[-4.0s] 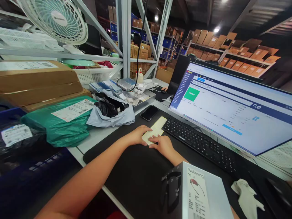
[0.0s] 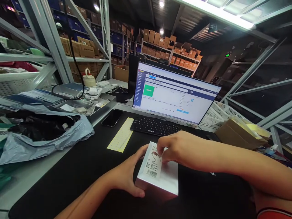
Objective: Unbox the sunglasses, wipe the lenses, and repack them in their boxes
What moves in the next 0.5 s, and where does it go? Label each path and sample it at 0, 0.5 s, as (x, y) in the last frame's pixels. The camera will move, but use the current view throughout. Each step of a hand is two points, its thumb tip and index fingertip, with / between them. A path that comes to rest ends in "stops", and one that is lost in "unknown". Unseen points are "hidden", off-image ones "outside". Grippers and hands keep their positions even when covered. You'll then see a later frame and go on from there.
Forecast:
right hand: (166, 161)/(166, 165) (167, 163)/(147, 135)

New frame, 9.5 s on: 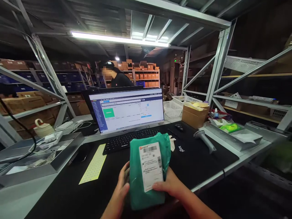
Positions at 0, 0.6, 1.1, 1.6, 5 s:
green plastic mailer bag: (149, 171) (124, 156) (129, 157) (132, 156) (115, 173)
gray barcode scanner: (205, 141) (184, 139) (170, 137) (155, 153) (191, 138)
left hand: (134, 182)/(132, 166) (123, 157)/(112, 154) (129, 163)/(112, 157) (131, 166)/(112, 158) (110, 163)/(113, 162)

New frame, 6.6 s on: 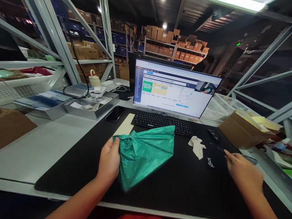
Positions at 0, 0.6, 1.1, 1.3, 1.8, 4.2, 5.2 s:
green plastic mailer bag: (144, 153) (146, 159) (145, 155) (142, 152) (130, 158) outside (31, 105)
white sunglasses box with glasses picture: hidden hidden hidden hidden (135, 163) (111, 79) (111, 88)
left hand: (120, 135)/(123, 136) (142, 149)/(139, 150) (140, 139)/(135, 147) (135, 135)/(133, 140) (108, 129)/(111, 130) (32, 155)/(20, 144) (89, 101)/(78, 90)
right hand: (228, 156)/(225, 151) (170, 151)/(166, 149) (142, 173)/(147, 170) (149, 178)/(153, 174) (157, 179)/(162, 178) (120, 78)/(109, 83) (97, 96)/(73, 86)

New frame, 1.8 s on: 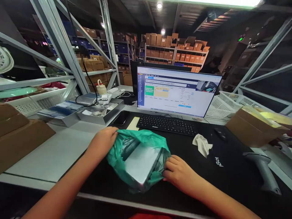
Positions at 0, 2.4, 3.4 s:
green plastic mailer bag: (137, 158) outside (54, 114)
white sunglasses box with glasses picture: (142, 163) (116, 87) (117, 94)
left hand: (116, 132)/(118, 133) (55, 156)/(47, 148) (99, 108)/(89, 99)
right hand: (163, 178)/(169, 177) (124, 85)/(115, 90) (105, 103)/(86, 96)

